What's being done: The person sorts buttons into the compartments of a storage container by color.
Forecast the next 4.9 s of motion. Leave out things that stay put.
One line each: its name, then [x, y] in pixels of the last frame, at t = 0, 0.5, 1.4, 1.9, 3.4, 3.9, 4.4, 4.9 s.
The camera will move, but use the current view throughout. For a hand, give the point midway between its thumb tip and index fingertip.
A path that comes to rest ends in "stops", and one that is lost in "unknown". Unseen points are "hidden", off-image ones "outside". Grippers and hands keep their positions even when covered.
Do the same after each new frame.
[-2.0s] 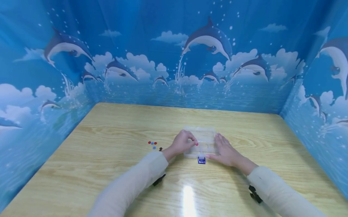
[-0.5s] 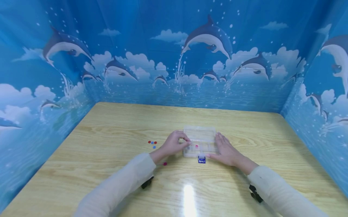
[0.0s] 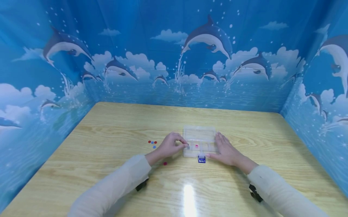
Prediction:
pink button: [165, 163] [165, 163] [165, 163] [165, 163] [165, 163] [166, 162] [167, 157] [169, 153]
left hand: [186, 146] [184, 148] [177, 153] [173, 156] [165, 163] [166, 161] [167, 158] [168, 154]

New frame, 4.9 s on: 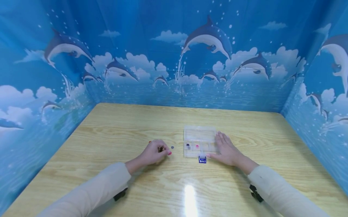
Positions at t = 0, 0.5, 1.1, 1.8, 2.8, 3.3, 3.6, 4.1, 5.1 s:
pink button: [170, 153] [173, 151] [176, 148] [181, 146] [187, 142] [192, 142] [194, 142] [196, 143] [196, 148]
left hand: [169, 154] [171, 151] [175, 149] [179, 146] [186, 141] [191, 141] [193, 142] stops

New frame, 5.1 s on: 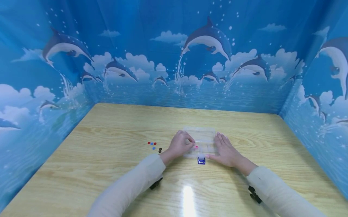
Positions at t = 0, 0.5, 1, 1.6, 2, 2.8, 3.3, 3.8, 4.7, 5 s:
left hand: [193, 144] [189, 143] [186, 143] [182, 144] [178, 146] [172, 150] [169, 153] stops

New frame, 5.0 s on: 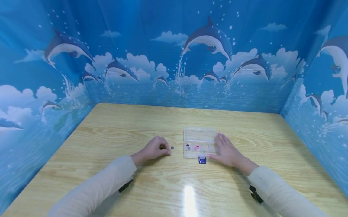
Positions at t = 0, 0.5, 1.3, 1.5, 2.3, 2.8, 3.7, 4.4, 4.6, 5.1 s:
gray button: [170, 153] [172, 150] [176, 146] [177, 145] [184, 142] [189, 142] [195, 141] [202, 141] [204, 142] [206, 144]
left hand: [169, 153] [172, 150] [175, 146] [176, 145] [183, 142] [187, 141] [194, 141] [201, 142] [203, 142] [206, 144]

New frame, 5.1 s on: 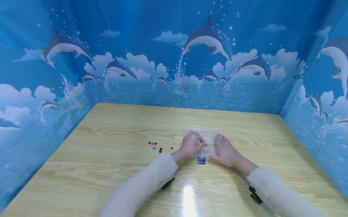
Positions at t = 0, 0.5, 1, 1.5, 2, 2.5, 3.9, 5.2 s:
left hand: [205, 145] [205, 145] [201, 146] [196, 146] [191, 145] [185, 142] [173, 147] [173, 148]

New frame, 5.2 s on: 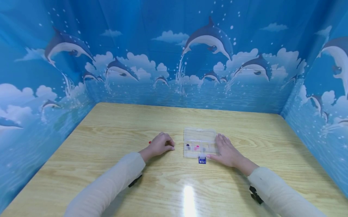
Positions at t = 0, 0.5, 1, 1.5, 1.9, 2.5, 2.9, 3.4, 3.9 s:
gray button: [173, 147] [174, 147] [175, 144] [177, 141] [180, 141] [184, 140] [187, 139] [193, 140] [198, 141]
left hand: [174, 148] [173, 148] [174, 144] [177, 141] [179, 140] [182, 139] [186, 139] [192, 140] [197, 141]

